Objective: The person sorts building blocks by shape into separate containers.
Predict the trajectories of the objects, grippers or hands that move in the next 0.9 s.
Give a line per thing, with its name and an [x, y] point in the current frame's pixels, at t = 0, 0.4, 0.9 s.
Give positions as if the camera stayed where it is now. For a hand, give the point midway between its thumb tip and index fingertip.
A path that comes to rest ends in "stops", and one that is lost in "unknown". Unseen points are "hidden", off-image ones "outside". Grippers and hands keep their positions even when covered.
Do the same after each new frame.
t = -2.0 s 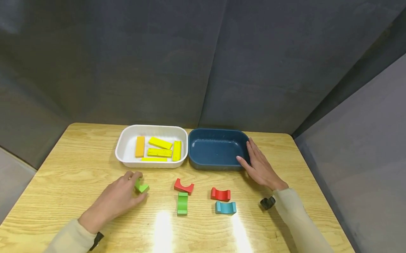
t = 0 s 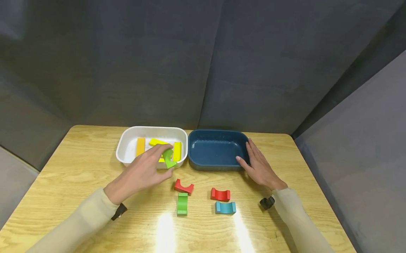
light green arch block: [169, 159] [183, 153] hidden
left hand: [179, 157] [192, 151] unknown

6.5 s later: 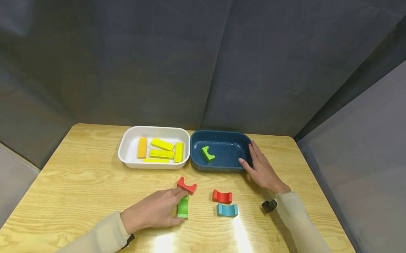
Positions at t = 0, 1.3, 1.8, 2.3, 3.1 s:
green arch block: [183, 207] [186, 198] [195, 183] [200, 168] hidden
left hand: [193, 205] [195, 196] [203, 183] [208, 169] unknown

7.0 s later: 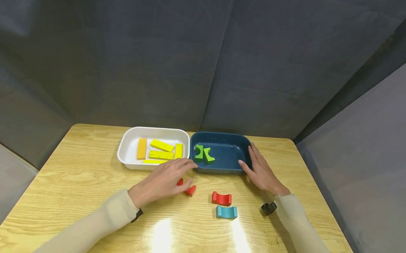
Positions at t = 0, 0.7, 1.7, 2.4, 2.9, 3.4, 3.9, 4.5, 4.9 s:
red arch block: [187, 188] [187, 188] [189, 190] [189, 190] [192, 188] [201, 179] [213, 166] [220, 152] [224, 147]
left hand: [201, 173] [196, 184] [194, 188] [193, 190] [197, 188] [205, 180] [217, 167] [225, 153] [227, 148]

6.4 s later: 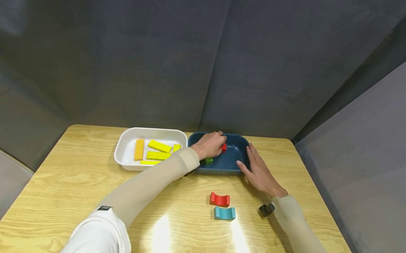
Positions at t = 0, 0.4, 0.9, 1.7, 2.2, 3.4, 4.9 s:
left hand: [228, 145] [230, 147] [233, 155] [227, 169] [218, 178] [221, 195] [221, 198]

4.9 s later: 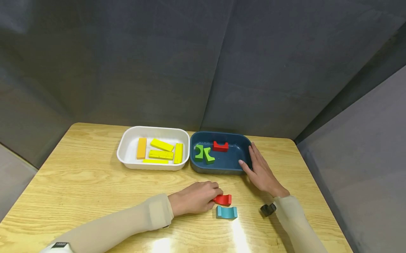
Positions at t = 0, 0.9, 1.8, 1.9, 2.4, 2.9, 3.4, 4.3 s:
red arch block: [222, 200] [221, 199] [215, 194] [215, 192] [218, 185] [224, 169] [226, 157] [230, 153]
left hand: [223, 197] [221, 198] [216, 193] [216, 192] [219, 185] [225, 171] [227, 159] [231, 154]

